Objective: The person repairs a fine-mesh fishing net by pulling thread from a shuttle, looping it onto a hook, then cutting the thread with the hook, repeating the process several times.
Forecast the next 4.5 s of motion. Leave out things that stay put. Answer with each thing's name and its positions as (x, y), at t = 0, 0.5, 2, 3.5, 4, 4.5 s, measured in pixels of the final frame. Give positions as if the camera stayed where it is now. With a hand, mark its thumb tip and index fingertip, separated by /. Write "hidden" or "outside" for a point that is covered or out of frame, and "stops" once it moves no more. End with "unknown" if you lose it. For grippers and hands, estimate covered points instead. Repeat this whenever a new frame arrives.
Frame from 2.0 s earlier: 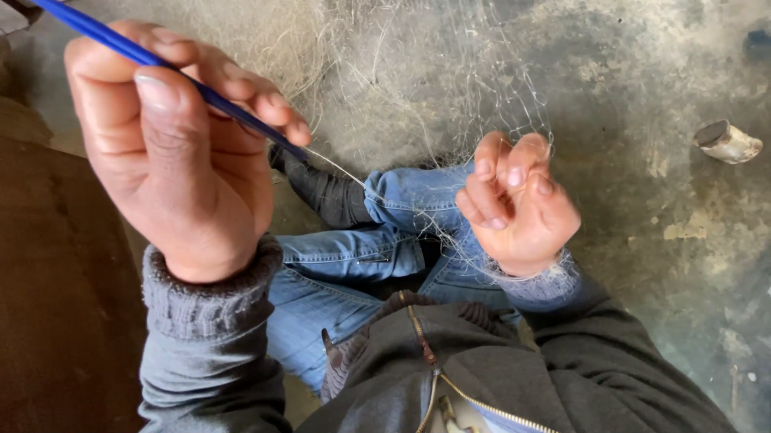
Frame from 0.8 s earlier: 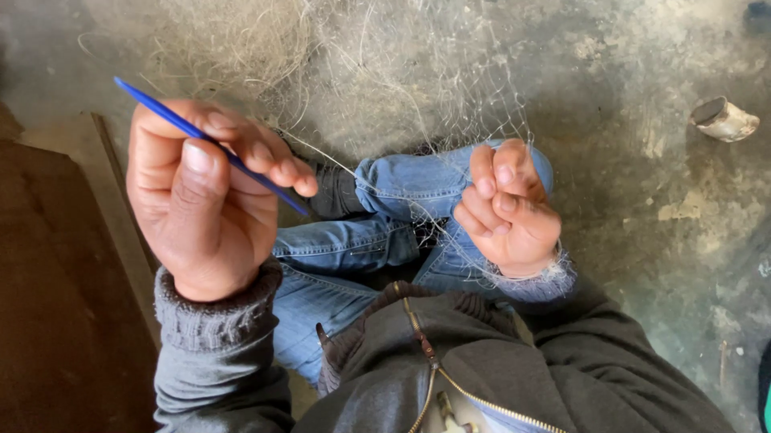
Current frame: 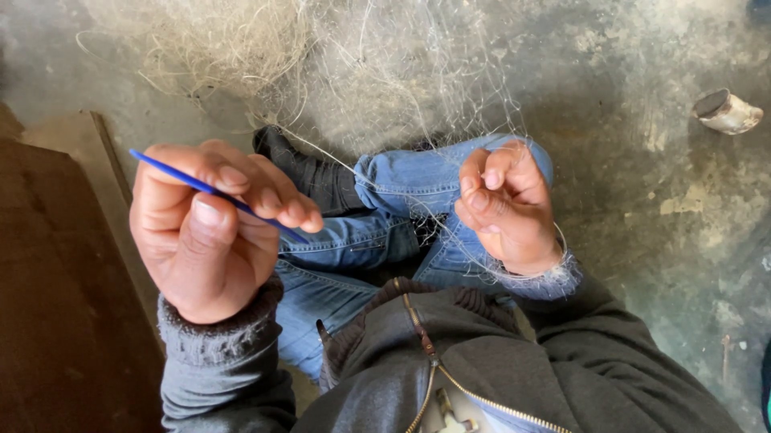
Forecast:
blue plastic netting shuttle: (219, 195) (220, 195) (443, 198) (251, 148) (365, 128) (363, 118)
fine-mesh translucent fishing net: (440, 82) (433, 82) (447, 87) (442, 82) (440, 67) (454, 62)
left hand: (213, 203)/(230, 187) (215, 203)/(230, 189) (434, 207)/(453, 192) (302, 133)/(297, 104) (411, 128)/(408, 145) (406, 115)/(404, 132)
right hand: (475, 198)/(495, 185) (468, 212)/(489, 196) (473, 241)/(501, 194) (502, 207)/(507, 189) (533, 184)/(515, 181) (538, 180)/(520, 182)

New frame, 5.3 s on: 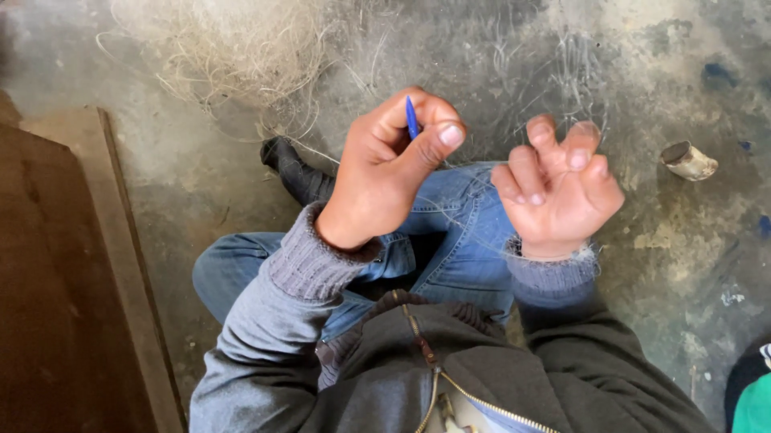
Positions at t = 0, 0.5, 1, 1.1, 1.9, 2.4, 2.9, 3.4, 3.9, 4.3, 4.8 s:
blue plastic netting shuttle: (412, 123) (446, 61) (428, 137) (437, 134) (302, 237) (248, 257) (328, 246) (399, 169) (493, 149) (467, 133) (449, 124)
fine-mesh translucent fishing net: (506, 78) (519, 77) (499, 59) (496, 62) (395, 132) (366, 179) (419, 145) (493, 94) (540, 77) (547, 69) (535, 73)
left hand: (456, 129)/(449, 138) (504, 64)/(514, 26) (473, 156)/(466, 144) (476, 175)/(474, 130) (353, 253)/(353, 255) (287, 285)/(307, 268) (369, 269)/(367, 282) (436, 182)/(441, 199) (523, 189)/(530, 168) (509, 155)/(506, 160) (491, 139)/(486, 147)
right hand: (594, 164)/(575, 168) (563, 201)/(546, 203) (577, 171)/(558, 175) (580, 175)/(559, 179) (505, 225)/(529, 232) (480, 286)/(475, 282) (509, 286)/(508, 283) (570, 238)/(574, 231) (608, 195)/(614, 189) (605, 179)/(612, 169) (586, 184)/(596, 174)

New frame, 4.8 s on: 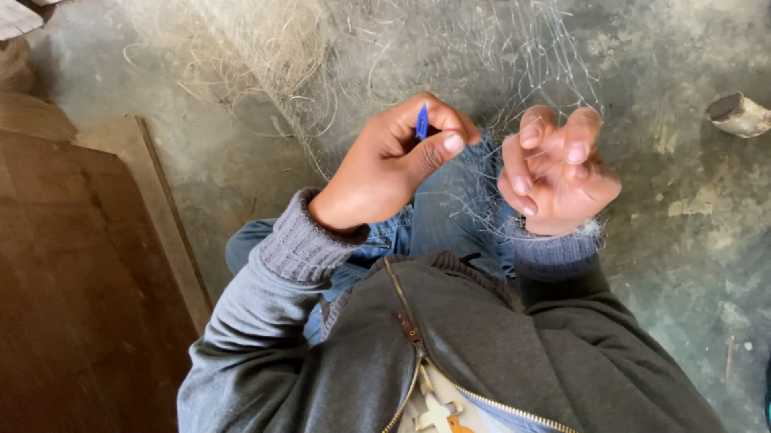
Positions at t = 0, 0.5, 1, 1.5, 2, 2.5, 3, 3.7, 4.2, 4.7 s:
blue plastic netting shuttle: (422, 125) (420, 145) (416, 143) (418, 136) (420, 98) (430, 77) (419, 83) (390, 109) stops
fine-mesh translucent fishing net: (506, 66) (509, 66) (502, 62) (497, 57) (511, 49) (516, 51) (495, 50) (469, 56) (472, 52) (476, 53)
left hand: (461, 139)/(461, 143) (456, 146)/(452, 158) (457, 149)/(459, 156) (462, 138)/(465, 141) (468, 99)/(479, 88) (492, 86)/(479, 103) (486, 96)/(483, 107) (445, 113)/(445, 121) stops
right hand: (568, 171)/(573, 163) (574, 154)/(585, 155) (615, 153)/(545, 118) (604, 148)/(519, 115) (600, 158)/(508, 83) (601, 171)/(518, 101) (597, 193)/(524, 123) (605, 181)/(521, 118) (606, 186)/(495, 122) (613, 192)/(527, 88)

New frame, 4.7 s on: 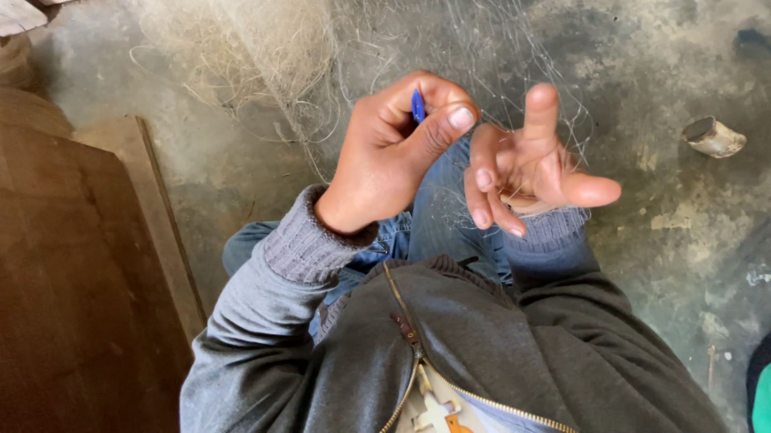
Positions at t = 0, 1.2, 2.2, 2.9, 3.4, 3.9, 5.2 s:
blue plastic netting shuttle: (418, 108) (438, 105) (414, 119) (415, 133) (412, 133) (411, 116) (407, 108)
fine-mesh translucent fishing net: (494, 60) (501, 59) (482, 59) (475, 62) (476, 64) (483, 64) (493, 53)
left hand: (466, 113)/(465, 121) (489, 109)/(491, 115) (460, 123)/(452, 133) (469, 137)/(446, 152) (465, 135)/(456, 150) (460, 119)/(452, 131) (450, 114)/(459, 105)
right hand: (613, 192)/(538, 94) (607, 196)/(531, 108) (600, 161)/(580, 62) (599, 184)/(470, 116) (600, 199)/(483, 146) (646, 143)/(511, 127) (622, 159)/(540, 130)

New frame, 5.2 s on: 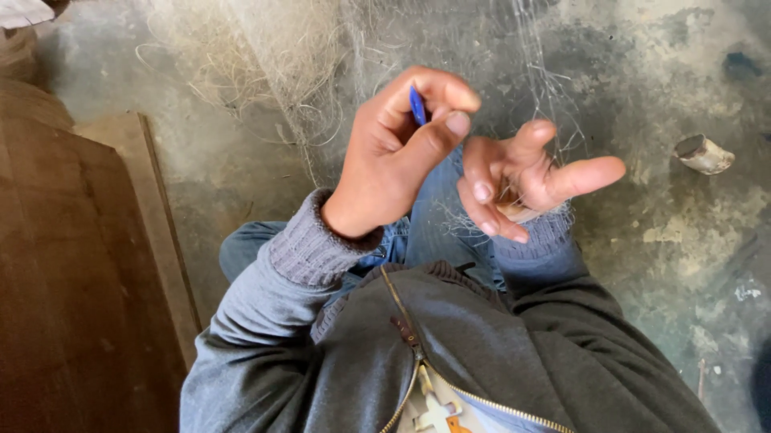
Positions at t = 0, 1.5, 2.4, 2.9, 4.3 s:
blue plastic netting shuttle: (418, 108) (422, 115) (384, 121) (358, 122) (330, 147)
fine-mesh translucent fishing net: (500, 60) (463, 56) (452, 67) (446, 59) (431, 83)
left hand: (459, 115)/(469, 107) (461, 120)/(452, 137) (424, 125)/(423, 136) (415, 110)/(414, 118) (398, 126)/(397, 134)
right hand: (621, 165)/(545, 134) (562, 170)/(493, 153) (560, 146)/(505, 132) (490, 142)/(477, 120) (556, 112)/(496, 50)

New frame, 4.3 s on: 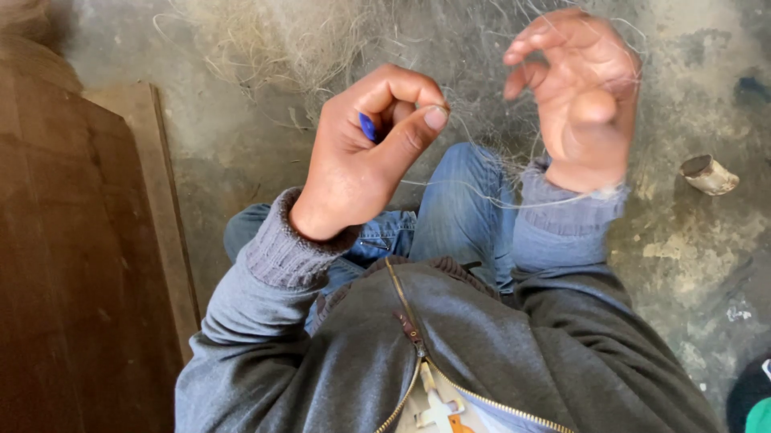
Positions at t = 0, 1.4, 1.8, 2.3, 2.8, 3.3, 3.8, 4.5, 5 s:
blue plastic netting shuttle: (369, 127) (435, 127) (476, 81) (437, 97) (479, 82) (451, 102) (446, 95) (443, 105) (404, 132)
fine-mesh translucent fishing net: (476, 72) (555, 66) (564, 76) (561, 65) (556, 63) (527, 53) (530, 54) (535, 59) (564, 61)
left hand: (442, 112)/(438, 120) (479, 117)/(487, 117) (551, 87)/(551, 65) (503, 96)/(497, 111) (547, 89)/(538, 100) (510, 113)/(498, 125) (499, 98)/(502, 116) (498, 103)/(492, 117) (460, 135)/(464, 129)
right hand: (600, 112)/(539, 46) (617, 172)/(507, 101) (583, 178)/(500, 88) (636, 174)/(521, 104) (578, 187)/(477, 133) (619, 176)/(536, 99) (619, 193)/(523, 123) (649, 186)/(512, 122) (664, 165)/(547, 88)

